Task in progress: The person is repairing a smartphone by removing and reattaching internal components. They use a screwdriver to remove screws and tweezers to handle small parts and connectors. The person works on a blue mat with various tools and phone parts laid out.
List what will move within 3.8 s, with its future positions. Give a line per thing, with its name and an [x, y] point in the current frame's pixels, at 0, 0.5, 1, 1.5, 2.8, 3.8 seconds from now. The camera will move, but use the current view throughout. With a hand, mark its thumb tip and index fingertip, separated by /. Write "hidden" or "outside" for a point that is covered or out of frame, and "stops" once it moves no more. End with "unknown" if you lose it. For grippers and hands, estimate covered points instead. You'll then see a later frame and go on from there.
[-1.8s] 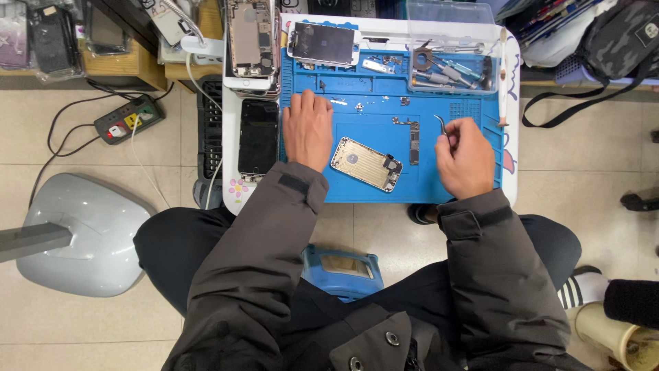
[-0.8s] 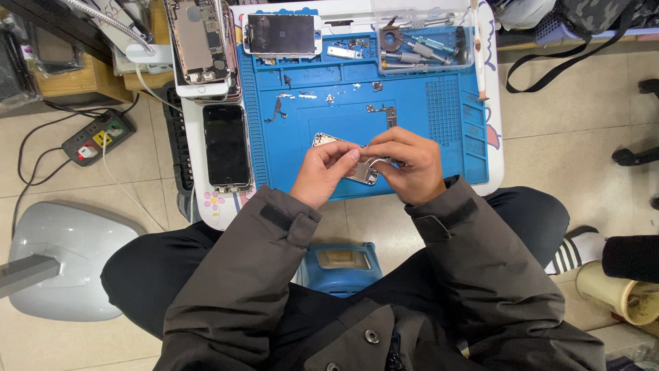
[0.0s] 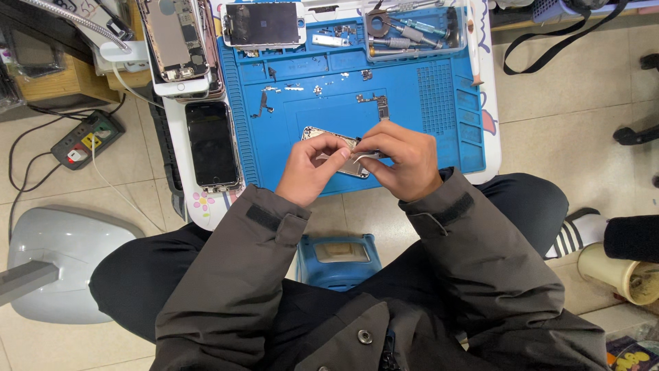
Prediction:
curved metal tweezers: [371, 156] [370, 168] [364, 166] [364, 156] [321, 160] [322, 159]
gold phone back housing: [336, 153] [336, 153] [336, 153] [341, 153] [326, 137] [328, 138]
left hand: [348, 150]/[352, 150] [346, 156]/[354, 158] [343, 156]/[344, 154] [342, 152]/[344, 145] [302, 165]/[296, 128] [306, 163]/[307, 121]
right hand: [358, 151]/[356, 151] [355, 155]/[354, 163] [346, 156]/[349, 157] [354, 153]/[353, 151] [319, 161]/[317, 160] [320, 160]/[316, 158]

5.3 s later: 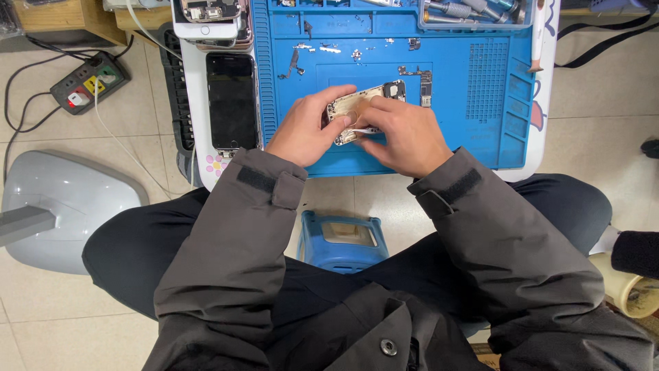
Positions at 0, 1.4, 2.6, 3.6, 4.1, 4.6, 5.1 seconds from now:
curved metal tweezers: [364, 130] [374, 116] [451, 84] [444, 70] [452, 103] [447, 111] [454, 132]
tiny metal phone part: hidden hidden hidden hidden [410, 95] [418, 104] [420, 107]
left hand: [343, 115]/[351, 85] [340, 117]/[344, 91] [329, 95]/[338, 93] [386, 95]/[382, 98] [405, 98]/[411, 99] [413, 107]/[418, 103] [415, 111]/[418, 103]
right hand: [361, 137]/[362, 133] [362, 116]/[364, 114] [416, 89]/[420, 88] [455, 62]/[428, 68] [416, 94]/[417, 89] [422, 100]/[421, 100] [428, 105]/[423, 111]

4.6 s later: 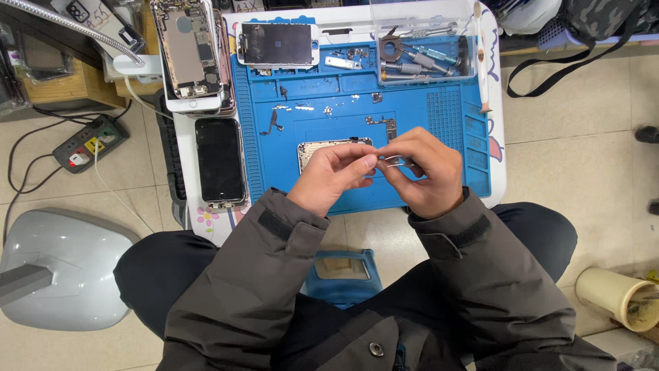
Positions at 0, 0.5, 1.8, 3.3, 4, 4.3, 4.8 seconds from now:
curved metal tweezers: [399, 162] [407, 178] [383, 155] [412, 156] [443, 147] [430, 140] [441, 148]
tiny metal phone part: [377, 156] [378, 159] [371, 158] [363, 149] [362, 155] [358, 153] [364, 154]
left hand: [374, 158]/[380, 152] [375, 162]/[379, 154] [375, 160]/[380, 158] [363, 151]/[369, 150] [361, 157]/[366, 158] stops
right hand: [378, 154]/[376, 155] [384, 157]/[378, 164] [386, 162]/[368, 150] [378, 167]/[387, 152] [428, 148]/[437, 153] [432, 142]/[433, 138] [403, 26]/[404, 24]

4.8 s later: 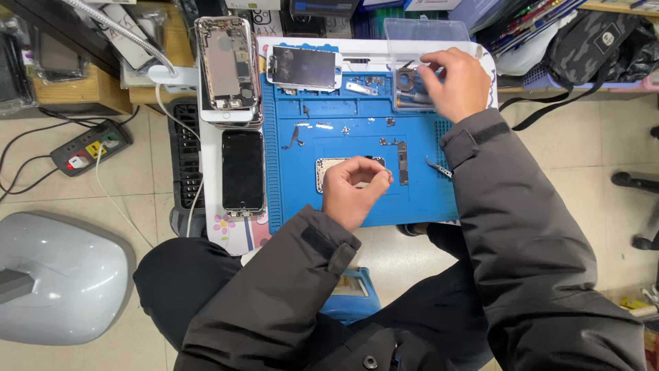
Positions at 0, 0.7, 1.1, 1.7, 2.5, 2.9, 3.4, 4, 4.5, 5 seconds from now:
small flat dark piece: [407, 65] [449, 135] [419, 172] [403, 185] stops
tiny metal phone part: [388, 173] [392, 176] [395, 177] [397, 182] [399, 183] stops
left hand: [386, 175]/[387, 176] [390, 179]/[392, 178] [395, 178]/[394, 178] [398, 184]/[394, 181] [397, 185]/[395, 182] [398, 184]/[396, 182] stops
right hand: [421, 64]/[421, 63] [448, 142]/[455, 140] [415, 181]/[426, 171] [408, 184]/[406, 182] stops

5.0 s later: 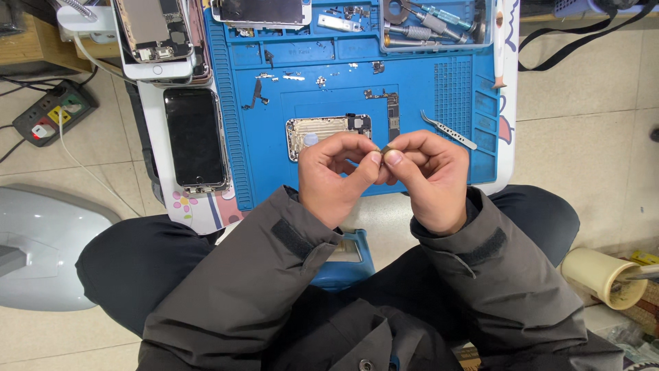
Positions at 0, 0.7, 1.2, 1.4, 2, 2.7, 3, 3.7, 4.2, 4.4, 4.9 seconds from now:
small flat dark piece: [385, 150] [384, 150] [384, 151] [383, 151] [386, 151] [385, 152] [389, 151] [386, 150] [385, 151] [384, 151] [400, 142]
right hand: [387, 153]/[386, 151] [385, 154]/[386, 151] [384, 155]/[385, 152] [383, 156]/[384, 152] [387, 154]/[386, 151] [384, 158]/[385, 152] [389, 155]/[389, 151] [386, 154]/[384, 151] [384, 154]/[385, 150] [384, 155]/[386, 151] [403, 148]/[402, 143]

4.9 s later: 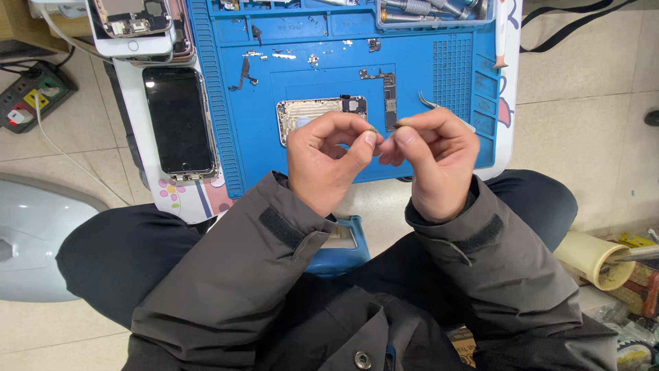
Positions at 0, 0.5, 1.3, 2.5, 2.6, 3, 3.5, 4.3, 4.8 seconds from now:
small flat dark piece: [398, 126] [387, 130] [383, 134] stops
right hand: [401, 131]/[401, 126] [393, 131]/[399, 113] [389, 136]/[393, 135] stops

